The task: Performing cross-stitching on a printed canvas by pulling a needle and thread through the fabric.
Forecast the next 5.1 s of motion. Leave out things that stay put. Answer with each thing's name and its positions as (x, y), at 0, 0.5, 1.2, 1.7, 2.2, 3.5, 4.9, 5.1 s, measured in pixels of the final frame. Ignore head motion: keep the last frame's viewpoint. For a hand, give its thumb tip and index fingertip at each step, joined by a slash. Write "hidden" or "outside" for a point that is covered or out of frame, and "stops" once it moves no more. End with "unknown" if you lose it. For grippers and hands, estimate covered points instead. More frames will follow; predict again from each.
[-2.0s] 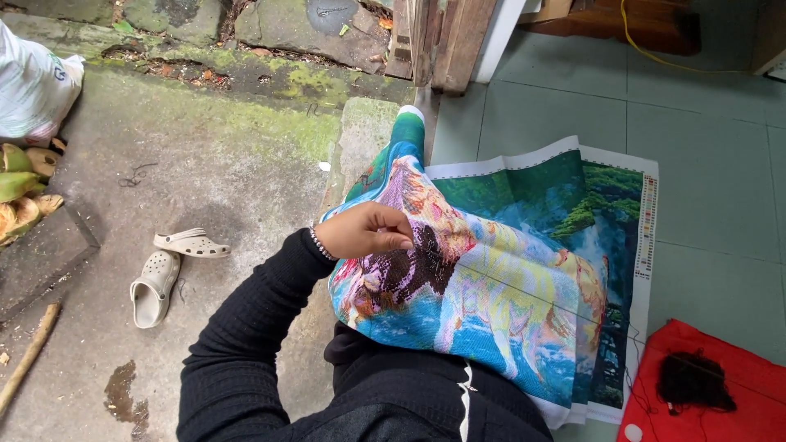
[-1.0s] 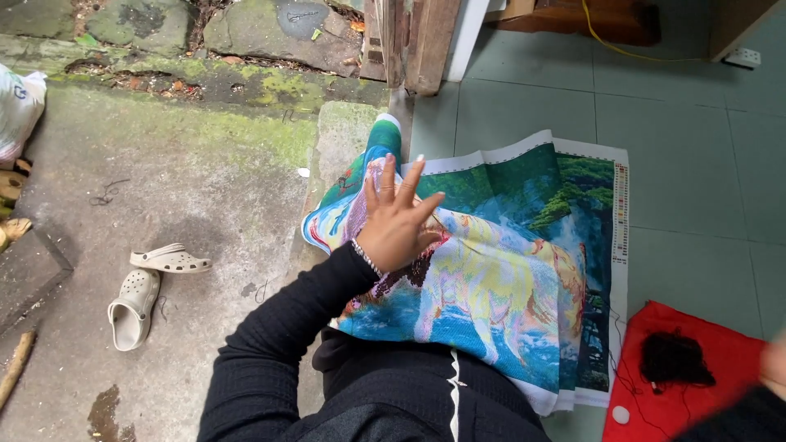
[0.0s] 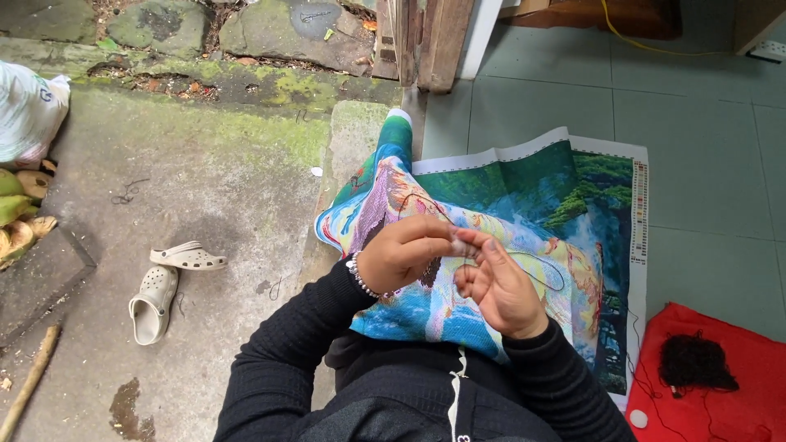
dark embroidery thread with needle: (473, 249) (467, 251) (485, 221) (474, 224) (475, 238) (469, 247) stops
left hand: (441, 252)/(455, 253) (449, 264)/(455, 265) (484, 227)/(493, 233) (463, 229)/(478, 226) (467, 238)/(475, 236) (467, 251)/(471, 248) (475, 284)/(483, 285) (475, 286)/(485, 287)
right hand: (490, 242)/(460, 234) (501, 243)/(456, 232) (536, 228)/(506, 199) (481, 229)/(477, 221) (482, 231)/(479, 230) (473, 254)/(475, 248) (496, 279)/(493, 278) (499, 281)/(495, 281)

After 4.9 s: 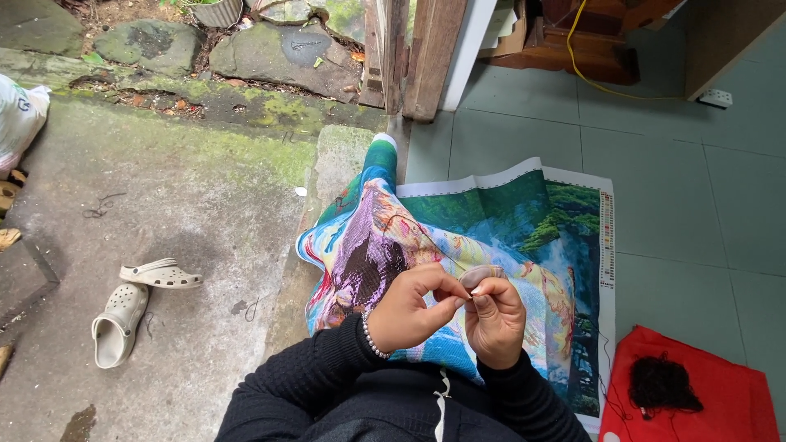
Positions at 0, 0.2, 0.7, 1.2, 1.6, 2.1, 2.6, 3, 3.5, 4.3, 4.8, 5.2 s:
left hand: (459, 299)/(467, 300) (459, 301)/(469, 301) (462, 305)/(467, 305) (466, 311)/(468, 309) (468, 313)/(468, 312) (469, 314)/(469, 312) (467, 311)/(468, 310) (466, 305)/(467, 304) (462, 294)/(462, 295) stops
right hand: (479, 295)/(476, 293) (481, 296)/(477, 296) (483, 301)/(478, 301) (483, 306)/(478, 306) (484, 309)/(479, 308) (486, 309)/(480, 307) (484, 307)/(480, 303) (485, 305)/(476, 296) (471, 302)/(470, 288) (476, 295)/(474, 291) stops

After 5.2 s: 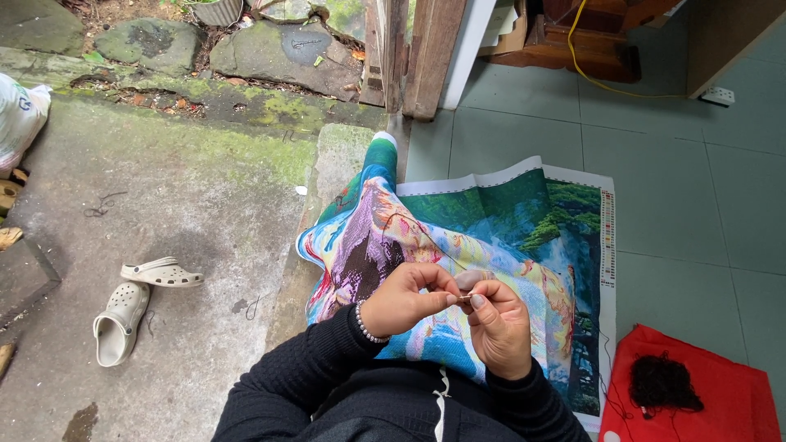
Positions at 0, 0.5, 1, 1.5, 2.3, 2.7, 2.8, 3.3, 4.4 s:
left hand: (458, 298)/(457, 298) (456, 293)/(454, 295) (462, 293)/(461, 297) (461, 291)/(457, 296) (459, 297)/(457, 301) (460, 306)/(460, 307) (464, 310)/(463, 311) (471, 319)/(469, 319) (470, 319)/(467, 319)
right hand: (475, 296)/(472, 294) (472, 292)/(471, 283) (466, 297)/(465, 288) (467, 296)/(467, 290) (467, 301)/(468, 296) (493, 304)/(493, 301) (490, 308)/(488, 307) (483, 316)/(478, 316) (482, 316)/(480, 315)

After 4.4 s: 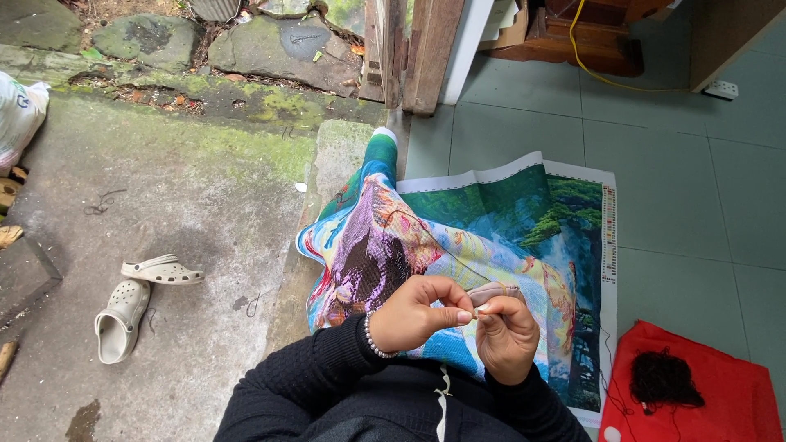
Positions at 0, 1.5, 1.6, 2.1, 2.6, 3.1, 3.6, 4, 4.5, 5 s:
left hand: (472, 316)/(468, 315) (474, 320)/(469, 319) (473, 321)/(469, 320) (473, 320)/(470, 318) (471, 321)/(467, 318) (470, 315)/(467, 314) (467, 304)/(465, 305) (466, 300)/(464, 301) stops
right hand: (483, 312)/(481, 311) (484, 317)/(481, 317) (484, 318)/(481, 318) (484, 319)/(481, 317) (483, 321)/(479, 318) (477, 317)/(477, 312) (478, 310)/(474, 303) stops

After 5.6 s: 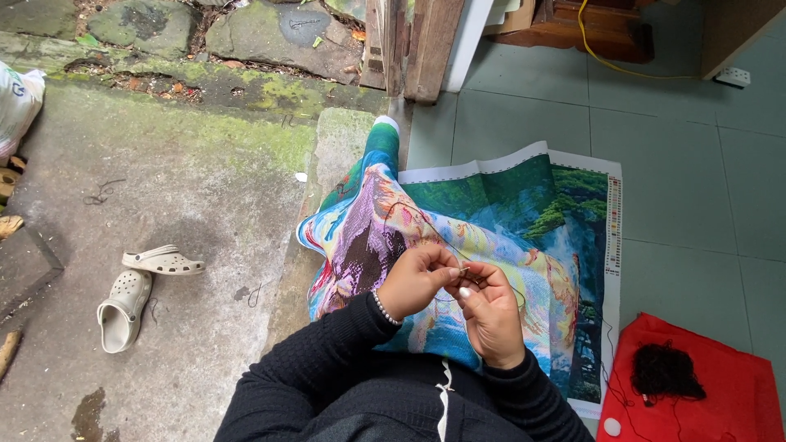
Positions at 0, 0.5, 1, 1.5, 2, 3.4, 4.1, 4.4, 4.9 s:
left hand: (457, 273)/(456, 274) (449, 268)/(450, 266) (457, 277)/(458, 275) (452, 274)/(468, 269) (454, 281)/(467, 269) (451, 273)/(465, 269) (453, 270)/(454, 269) (453, 277)/(456, 282) (462, 286)/(463, 290)
right hand: (465, 288)/(469, 268) (470, 276)/(474, 272) (469, 280)/(472, 279) (463, 286)/(467, 282) (474, 283)/(477, 280) (461, 271)/(462, 270) (455, 277)/(461, 272) (461, 284)/(465, 276) (471, 287)/(472, 284)

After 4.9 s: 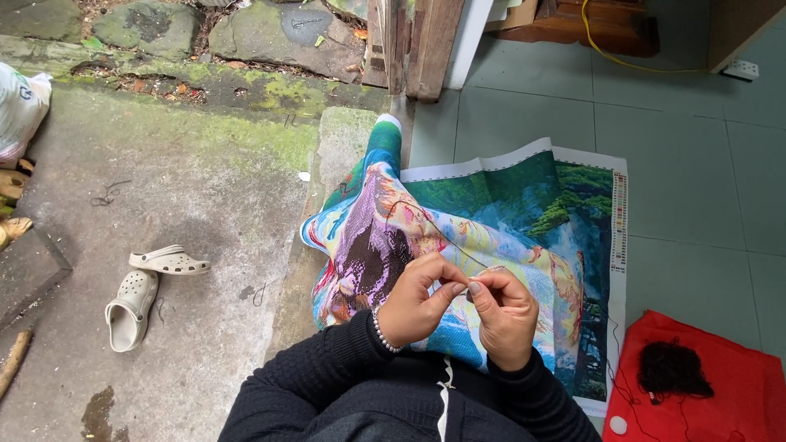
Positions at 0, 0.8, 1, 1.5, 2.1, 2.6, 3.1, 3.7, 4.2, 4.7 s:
dark embroidery thread with needle: (467, 258) (463, 255) (462, 256) (463, 256) (464, 256) (465, 257) (465, 257) (464, 256) (466, 261) (494, 283)
left hand: (464, 284)/(465, 288) (470, 305)/(473, 306) (471, 306)/(474, 307) (474, 309)/(473, 309) (475, 310)/(475, 309) (474, 309)/(474, 309) (473, 309)/(473, 309) (467, 298)/(467, 297) stops
right hand: (473, 285)/(474, 282) (483, 298)/(478, 300) (485, 299)/(479, 301) (484, 301)/(479, 303) (484, 304)/(480, 305) (483, 304)/(481, 304) (482, 305)/(479, 302) (478, 302)/(474, 294) (477, 291)/(477, 288) (596, 299)/(602, 298)

